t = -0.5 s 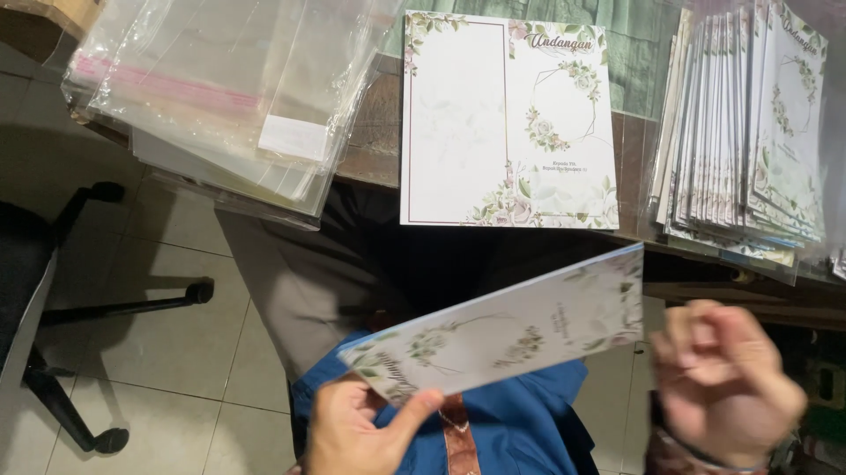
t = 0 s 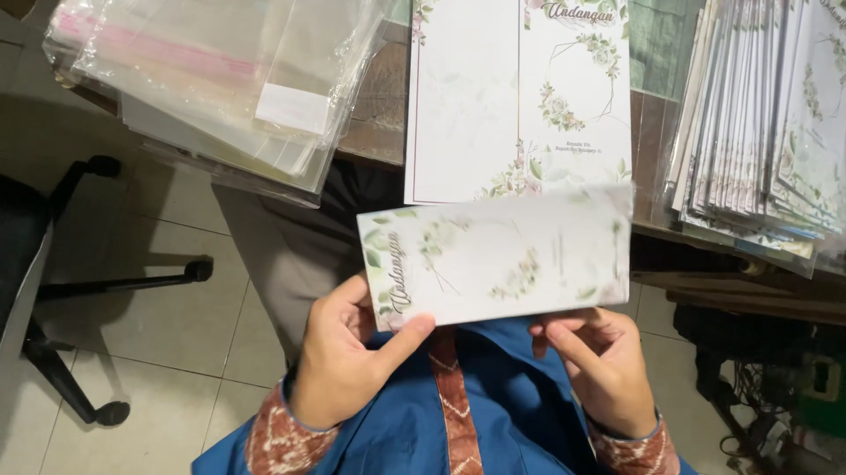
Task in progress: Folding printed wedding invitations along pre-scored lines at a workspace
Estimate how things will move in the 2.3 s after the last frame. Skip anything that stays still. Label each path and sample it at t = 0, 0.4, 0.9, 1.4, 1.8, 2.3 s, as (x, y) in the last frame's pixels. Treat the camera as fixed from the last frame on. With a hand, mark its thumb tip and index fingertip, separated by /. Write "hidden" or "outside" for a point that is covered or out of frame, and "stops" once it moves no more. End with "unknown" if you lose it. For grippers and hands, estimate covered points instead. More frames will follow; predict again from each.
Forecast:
folded floral wedding invitation: (497, 257) (513, 234) (546, 253) (531, 346) (517, 282) (463, 295)
left hand: (425, 318)/(413, 289) (470, 314)/(461, 305) (441, 310)/(411, 268) (546, 323)/(538, 294) (491, 282)/(482, 288) (441, 290)/(433, 295)
right hand: (547, 334)/(547, 345) (500, 305)/(492, 304) (536, 300)/(539, 303) (528, 339)/(532, 339) (535, 283)/(539, 276) (481, 291)/(496, 298)

